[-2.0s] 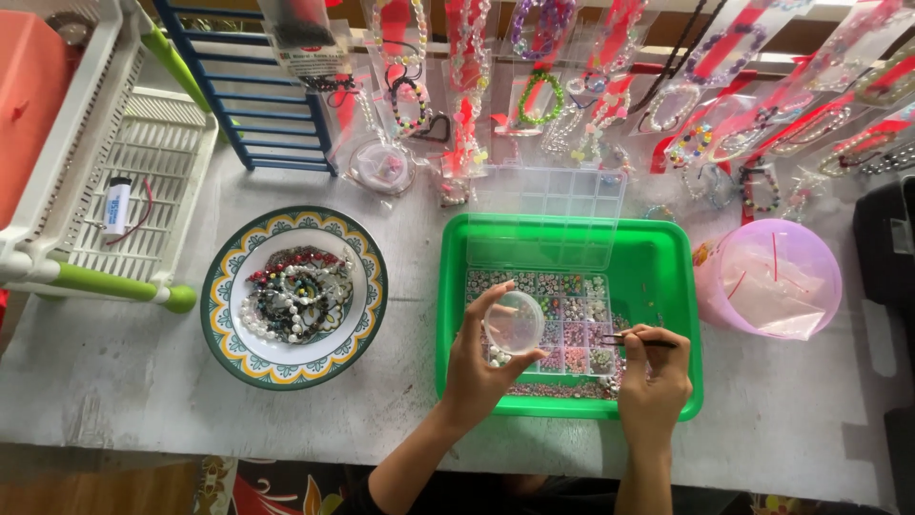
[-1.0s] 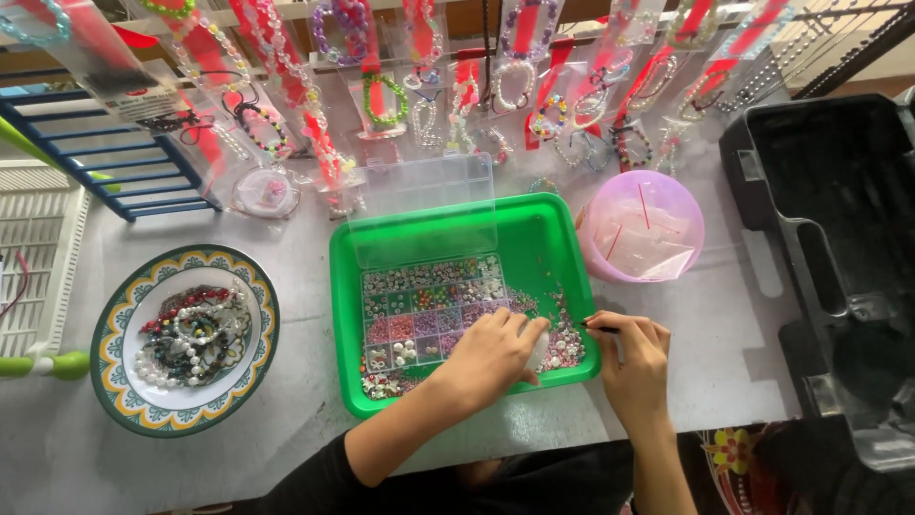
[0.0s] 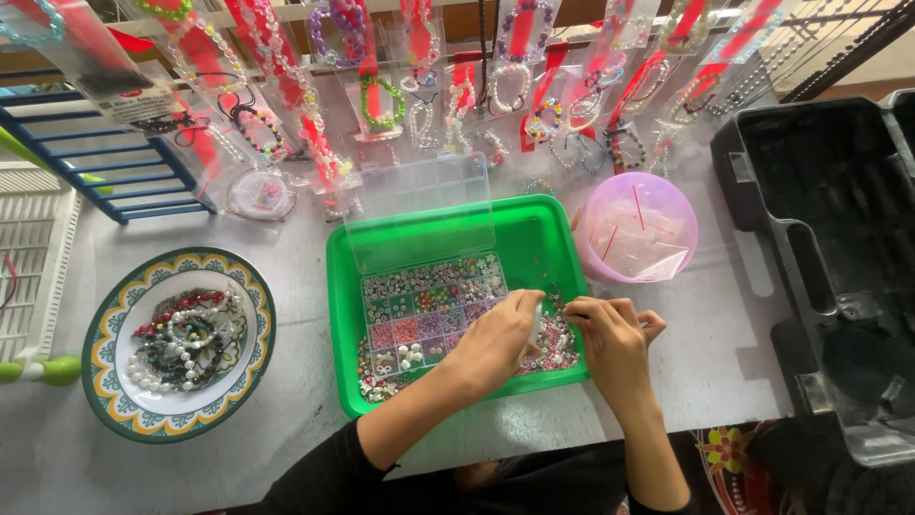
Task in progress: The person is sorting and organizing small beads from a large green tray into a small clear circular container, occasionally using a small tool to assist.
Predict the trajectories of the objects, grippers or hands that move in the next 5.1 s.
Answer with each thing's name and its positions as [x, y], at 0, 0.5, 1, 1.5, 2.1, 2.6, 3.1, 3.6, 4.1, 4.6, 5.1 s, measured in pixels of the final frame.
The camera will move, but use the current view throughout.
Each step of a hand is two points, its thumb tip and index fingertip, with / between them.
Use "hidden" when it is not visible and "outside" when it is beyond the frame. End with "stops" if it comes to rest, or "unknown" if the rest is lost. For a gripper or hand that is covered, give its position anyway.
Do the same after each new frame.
small clear round container: [535, 323] [557, 341] [553, 323] [559, 344] [557, 342] [547, 329] [564, 344] [563, 343] [557, 338] [534, 336] [429, 345]
black tweezers: [579, 315] [602, 345] [593, 324] [599, 357] [598, 362] [607, 345] [603, 359] [602, 357] [616, 366] [626, 369] [549, 339]
left hand: [538, 354]/[540, 301] [549, 375]/[567, 316] [552, 354]/[563, 299] [560, 379]/[574, 324] [554, 374]/[572, 325] [556, 366]/[554, 308] [540, 358]/[571, 324] [533, 358]/[572, 322] [547, 362]/[566, 317] [527, 370]/[537, 312] [433, 391]/[412, 326]
right hand: [573, 314]/[567, 313] [596, 343]/[587, 346] [582, 323]/[576, 322] [589, 351]/[585, 356] [589, 358]/[578, 363] [600, 345]/[586, 343] [599, 351]/[589, 360] [598, 346]/[586, 351] [626, 363]/[612, 363] [642, 379]/[633, 370] [536, 341]/[554, 341]

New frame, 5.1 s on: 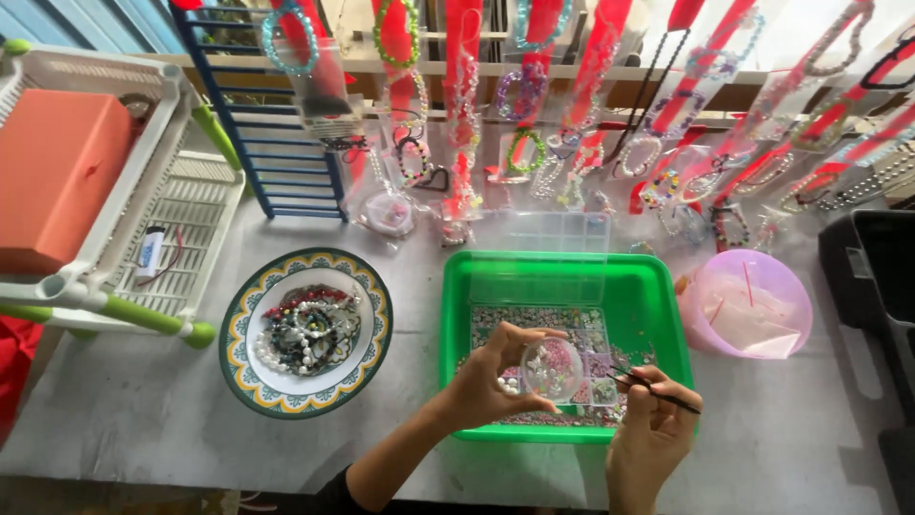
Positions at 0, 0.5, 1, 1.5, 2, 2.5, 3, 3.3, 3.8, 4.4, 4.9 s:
small clear round container: [550, 369] [524, 364] [524, 363] [491, 330] [479, 318] [485, 330] [488, 334] stops
black tweezers: [655, 389] [565, 344] [555, 345] [645, 341] [527, 373] [524, 327] [526, 323] [629, 318] [631, 336] [520, 331] [588, 317]
left hand: [549, 414]/[537, 349] [527, 405]/[514, 344] [527, 403]/[513, 341] [502, 365]/[477, 302] [494, 352]/[463, 293] [500, 367]/[474, 305] [503, 369]/[479, 310] stops
right hand: [643, 388]/[658, 392] [560, 344]/[578, 335] [549, 344]/[563, 340] [639, 333]/[655, 340] [518, 373]/[526, 373] [519, 329]/[532, 322] [518, 322]/[531, 319] [620, 310]/[635, 315] [623, 329]/[636, 334] [513, 329]/[525, 321] [585, 314]/[597, 313]

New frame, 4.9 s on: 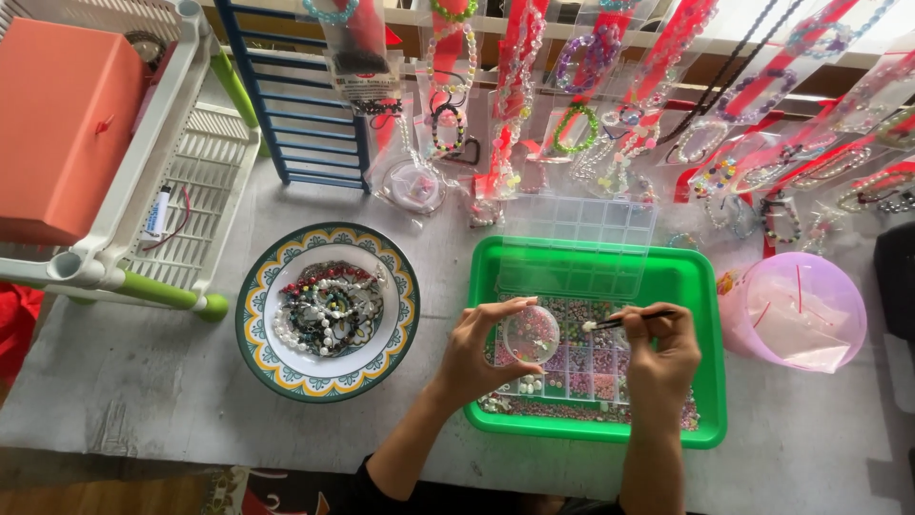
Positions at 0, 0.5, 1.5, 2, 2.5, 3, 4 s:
black tweezers: [632, 319] [662, 310] [591, 331] [629, 320] [588, 338] [640, 333] [588, 345]
right hand: [629, 315]/[642, 315] [650, 298]/[670, 306] [587, 331]/[601, 331] [622, 316]/[635, 319] [579, 339]/[592, 336] [630, 334]/[646, 332] [586, 343]/[597, 342]

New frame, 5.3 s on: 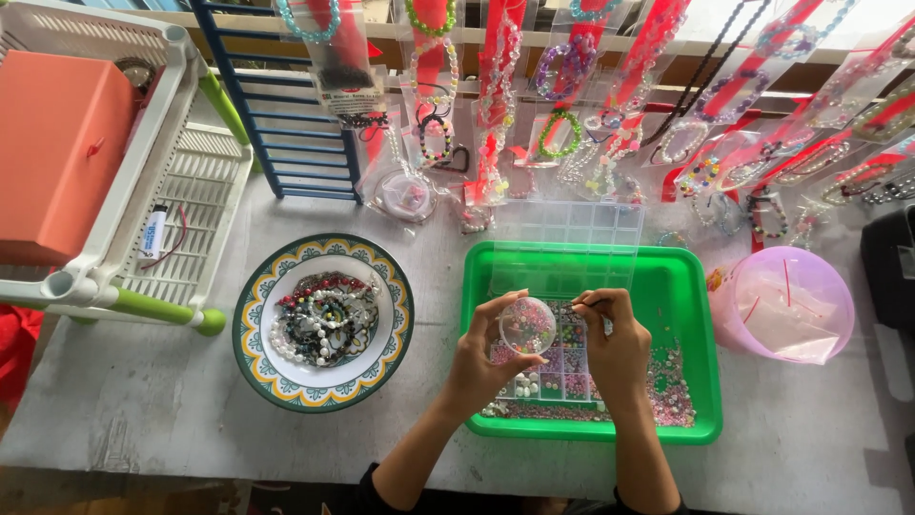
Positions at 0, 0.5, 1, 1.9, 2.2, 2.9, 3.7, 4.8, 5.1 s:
black tweezers: [589, 305] [572, 320] [562, 318] [571, 334] [564, 334] [576, 321] [603, 307] [567, 330] [569, 334]
right hand: [581, 302]/[587, 306] [575, 318]/[581, 315] [554, 319]/[554, 315] [571, 333]/[573, 330] [561, 335]/[562, 331] [572, 319]/[580, 323] [605, 305]/[607, 311] [571, 330]/[572, 327] [570, 330]/[568, 328]

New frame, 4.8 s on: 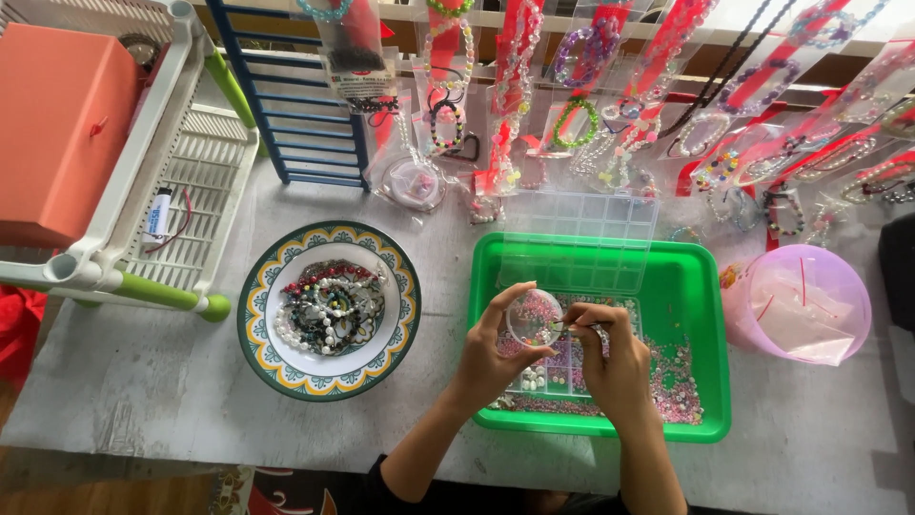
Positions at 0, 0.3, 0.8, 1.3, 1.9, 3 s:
small clear round container: [535, 318] [535, 318] [536, 319] [536, 320] [516, 308] [542, 333]
black tweezers: [578, 325] [580, 328] [623, 318] [580, 320] [599, 332] [578, 342]
left hand: [553, 354]/[528, 288] [552, 355]/[529, 288] [553, 357]/[530, 288] [557, 355]/[530, 286] [537, 343]/[504, 279] [558, 368]/[540, 302]
right hand: [581, 324]/[583, 322] [581, 325]/[578, 323] [620, 317]/[627, 318] [582, 316]/[583, 321] [597, 327]/[598, 330] [576, 347]/[582, 335]

